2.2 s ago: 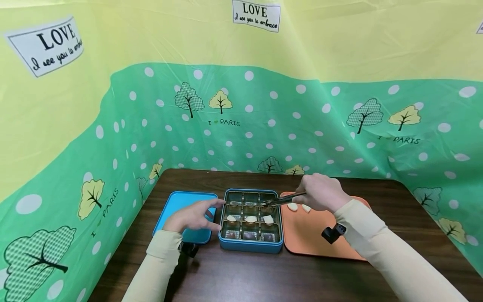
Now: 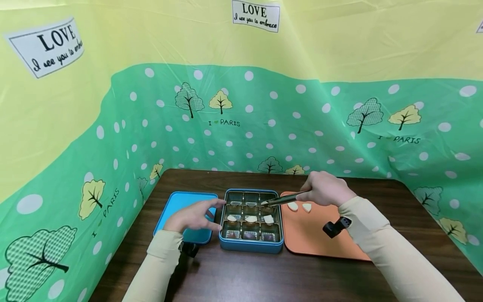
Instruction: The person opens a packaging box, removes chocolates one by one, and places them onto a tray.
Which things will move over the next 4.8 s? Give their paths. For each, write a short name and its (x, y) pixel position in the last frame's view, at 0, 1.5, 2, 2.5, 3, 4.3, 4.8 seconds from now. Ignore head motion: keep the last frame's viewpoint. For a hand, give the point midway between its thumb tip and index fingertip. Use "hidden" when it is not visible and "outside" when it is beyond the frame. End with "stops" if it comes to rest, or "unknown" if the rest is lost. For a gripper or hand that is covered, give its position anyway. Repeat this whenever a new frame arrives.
metal tongs: (287, 199) (316, 197) (340, 204) (349, 209) (352, 210) (362, 210) (337, 199)
round white chocolate: (265, 203) (286, 195) (310, 201) (320, 206) (323, 207) stops
right hand: (306, 201) (343, 200) (372, 209) (381, 213) (380, 216) (396, 215) (369, 204)

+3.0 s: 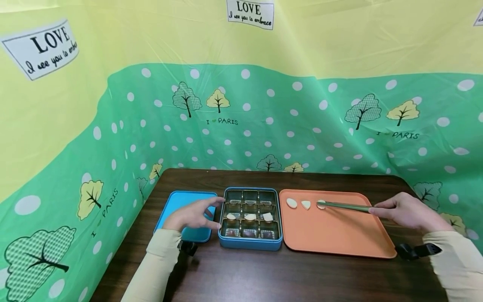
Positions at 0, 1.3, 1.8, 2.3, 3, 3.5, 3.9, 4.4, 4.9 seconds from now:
metal tongs: (350, 206) (361, 206) (335, 196) (293, 194) (255, 204) (249, 205) stops
right hand: (379, 212) (394, 211) (366, 200) (319, 196) (276, 202) (266, 203) (263, 207) (262, 208) (263, 213)

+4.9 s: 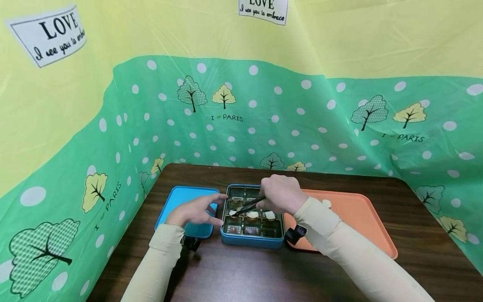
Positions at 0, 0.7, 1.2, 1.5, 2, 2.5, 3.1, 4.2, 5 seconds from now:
metal tongs: (251, 205) (254, 205) (259, 203) (267, 198) (293, 199) (317, 205) (325, 214) (327, 211) (298, 202)
oval white chocolate: (232, 212) (233, 211) (235, 207) (242, 201) (262, 200) (285, 203) (295, 214) stops
right hand: (268, 212) (272, 207) (277, 203) (288, 199) (314, 201) (339, 210) (347, 223) (348, 219) (321, 203)

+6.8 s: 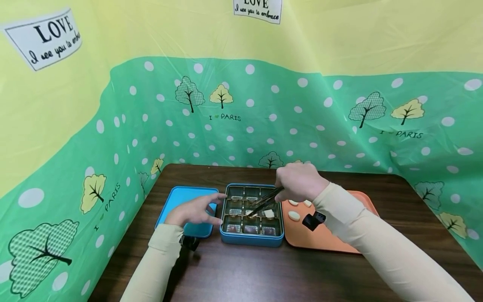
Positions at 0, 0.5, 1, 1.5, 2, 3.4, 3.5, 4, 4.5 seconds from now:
metal tongs: (266, 201) (266, 202) (263, 205) (267, 204) (274, 205) (306, 197) (312, 196) (337, 205) (342, 214)
rounded oval white chocolate: (251, 212) (251, 212) (251, 212) (250, 211) (248, 210) (271, 194) (277, 193) (302, 202) (310, 212)
right hand: (284, 197) (284, 198) (282, 202) (285, 204) (296, 210) (329, 200) (334, 201) (361, 210) (366, 220)

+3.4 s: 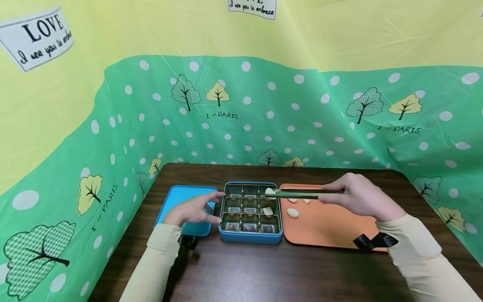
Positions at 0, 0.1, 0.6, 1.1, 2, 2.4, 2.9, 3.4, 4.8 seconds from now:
metal tongs: (303, 194) (310, 193) (335, 202) (340, 211) (345, 212) (348, 211) (328, 201) (298, 203) (277, 206)
rounded oval white chocolate: (269, 192) (275, 191) (300, 199) (308, 209) stops
right hand: (327, 197) (332, 197) (359, 207) (364, 217) (370, 217) (371, 215) (350, 203) (322, 209) (295, 207)

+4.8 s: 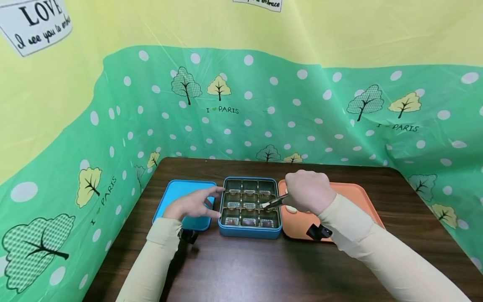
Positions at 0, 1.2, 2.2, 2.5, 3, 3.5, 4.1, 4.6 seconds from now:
metal tongs: (278, 201) (290, 200) (309, 195) (325, 195) (355, 203) (359, 209) stops
square white chocolate: (266, 205) (266, 202) (276, 194) (290, 192) (321, 197) (326, 206) stops
right hand: (296, 203) (315, 208) (335, 198) (353, 197) (387, 206) (389, 212) (383, 213) (388, 211)

